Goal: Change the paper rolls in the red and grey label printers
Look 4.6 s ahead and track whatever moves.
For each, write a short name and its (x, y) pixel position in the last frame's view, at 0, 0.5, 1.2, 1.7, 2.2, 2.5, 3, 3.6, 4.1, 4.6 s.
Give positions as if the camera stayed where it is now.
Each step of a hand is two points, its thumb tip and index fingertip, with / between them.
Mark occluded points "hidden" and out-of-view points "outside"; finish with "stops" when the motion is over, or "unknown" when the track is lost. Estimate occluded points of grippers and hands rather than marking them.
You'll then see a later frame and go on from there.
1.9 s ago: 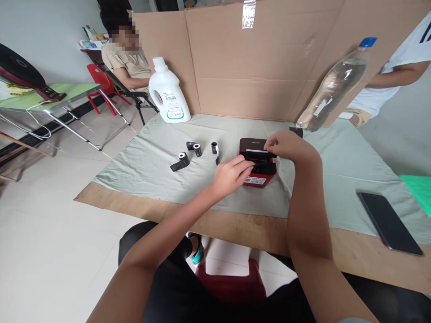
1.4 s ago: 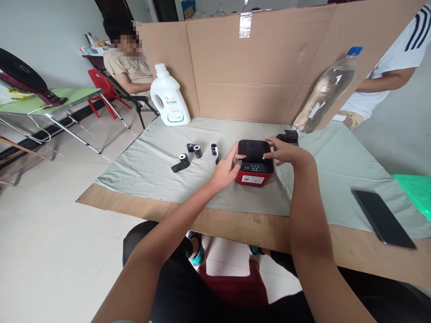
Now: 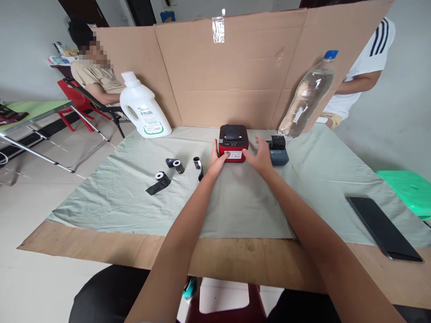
grey label printer: (278, 153) (282, 165) (251, 221) (253, 216) (253, 208) (251, 204) (249, 204) (251, 203) (251, 200) (251, 199)
left hand: (229, 153)/(216, 137) (231, 176)/(223, 158) (234, 189)/(239, 176) (229, 195)/(239, 180) (228, 195)/(239, 181) (228, 195)/(239, 182) (229, 196)/(239, 182) (229, 196)/(239, 182) (230, 196)/(239, 181) (228, 193)/(239, 181)
right hand: (245, 151)/(255, 136) (264, 165)/(284, 152) (238, 199)/(259, 184) (237, 200)/(264, 177) stops

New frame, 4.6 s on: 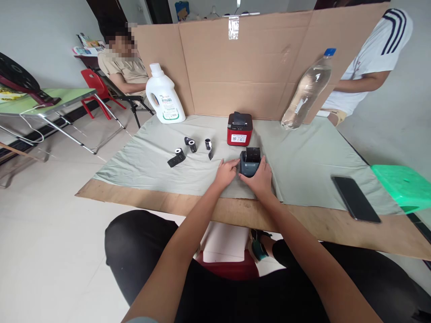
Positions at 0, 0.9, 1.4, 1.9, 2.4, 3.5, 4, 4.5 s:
black paper roll: hidden hidden hidden hidden (250, 158) (249, 153) (235, 153) (233, 153)
left hand: (232, 168)/(242, 159) (232, 168)/(240, 162) (234, 165)/(239, 158) (239, 166)/(249, 162) (238, 167)/(249, 165) (235, 162)/(244, 161) (233, 152)/(234, 154) (234, 154)/(230, 147)
right hand: (240, 174)/(263, 155) (240, 174)/(263, 155) (242, 170)/(261, 157) (264, 145)/(261, 139) (250, 139)/(250, 142) (254, 158)/(253, 155) (237, 157)/(238, 154) (234, 153)/(235, 152)

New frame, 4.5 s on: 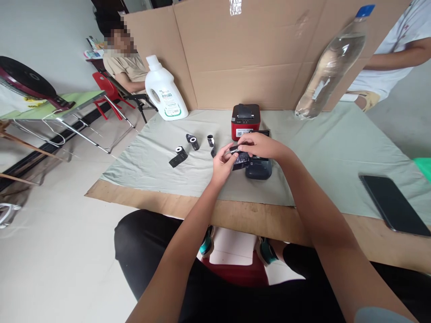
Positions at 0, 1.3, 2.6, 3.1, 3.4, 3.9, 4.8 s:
black paper roll: (236, 151) (242, 157) (239, 158) (233, 160) (234, 157) (230, 148) (201, 158)
left hand: (237, 152)/(234, 144) (250, 170)/(240, 148) (244, 166)/(238, 150) (240, 165)/(232, 145) (240, 161)/(235, 152) (222, 156)/(218, 151) (201, 163)/(198, 149)
right hand: (238, 151)/(239, 150) (249, 157)/(243, 152) (248, 150)/(241, 145) (232, 159)/(229, 150) (233, 157)/(234, 152) (227, 156)/(232, 152) (195, 161)/(196, 160)

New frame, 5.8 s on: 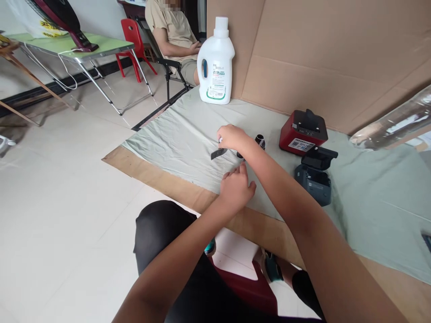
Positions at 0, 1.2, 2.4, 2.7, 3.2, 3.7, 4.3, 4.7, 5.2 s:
grey label printer: (314, 180) (314, 180) (317, 189) (317, 189) (317, 189) (317, 188) (312, 187) (311, 184) (355, 155)
black paper roll: (222, 143) (333, 177) (322, 170) (322, 171) (315, 175) (322, 179) hidden hidden hidden
left hand: (251, 182)/(244, 165) (307, 180)/(318, 182) (312, 190)/(310, 191) (312, 191)/(312, 192) (312, 189)/(311, 190) (312, 189)/(315, 190) (293, 183)/(310, 164) (289, 179)/(300, 159) (306, 199)/(310, 187)
right hand: (222, 146)/(220, 140) (327, 179)/(321, 176) (323, 174)/(316, 170) (326, 174)/(316, 171) (318, 175)/(309, 172) (339, 160)/(330, 155) (327, 184)/(321, 173) (309, 190)/(329, 177) (338, 166)/(381, 156)

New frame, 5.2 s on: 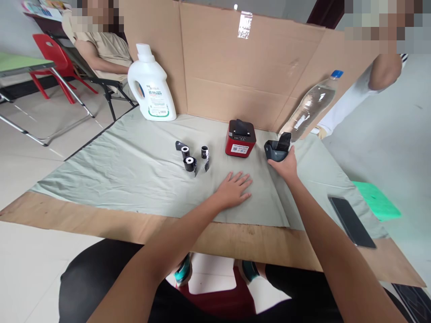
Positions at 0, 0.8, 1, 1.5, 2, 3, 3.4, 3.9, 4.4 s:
red label printer: (240, 139) (242, 140) (245, 143) (248, 174) stops
left hand: (251, 195)/(253, 183) (235, 144)/(236, 134) (236, 155)/(237, 134) (228, 196)/(230, 166) (220, 188)/(234, 175) (237, 164)/(240, 168) (221, 173)/(223, 175) (199, 210)/(192, 212) (197, 203)/(192, 211)
right hand: (268, 161)/(292, 147) (240, 150)/(249, 137) (242, 155)/(251, 141) (245, 191)/(256, 170) (247, 193)/(264, 170) (248, 192)/(262, 171) (244, 199)/(258, 187) (251, 206)/(247, 202) (270, 211)/(260, 206)

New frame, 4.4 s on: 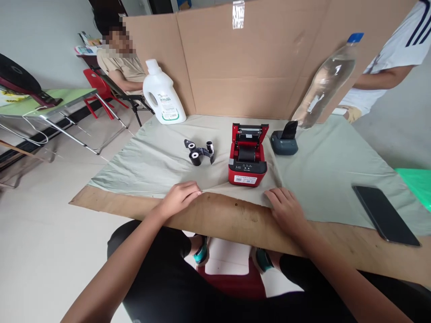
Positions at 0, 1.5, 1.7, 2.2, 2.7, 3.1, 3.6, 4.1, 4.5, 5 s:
black paper roll: (247, 154) (247, 154) (247, 154) (254, 154) (248, 152) (249, 151) (183, 150) (157, 153) stops
left hand: (200, 193)/(197, 200) (213, 204)/(221, 187) (214, 174)/(217, 174) (242, 155)/(246, 147) (239, 159)/(242, 157) (244, 158)/(246, 156) (191, 151)/(187, 150) (168, 156)/(161, 152) (164, 149)/(158, 147) (161, 140)/(157, 151)
right hand: (275, 201)/(264, 196) (265, 147)/(262, 153) stops

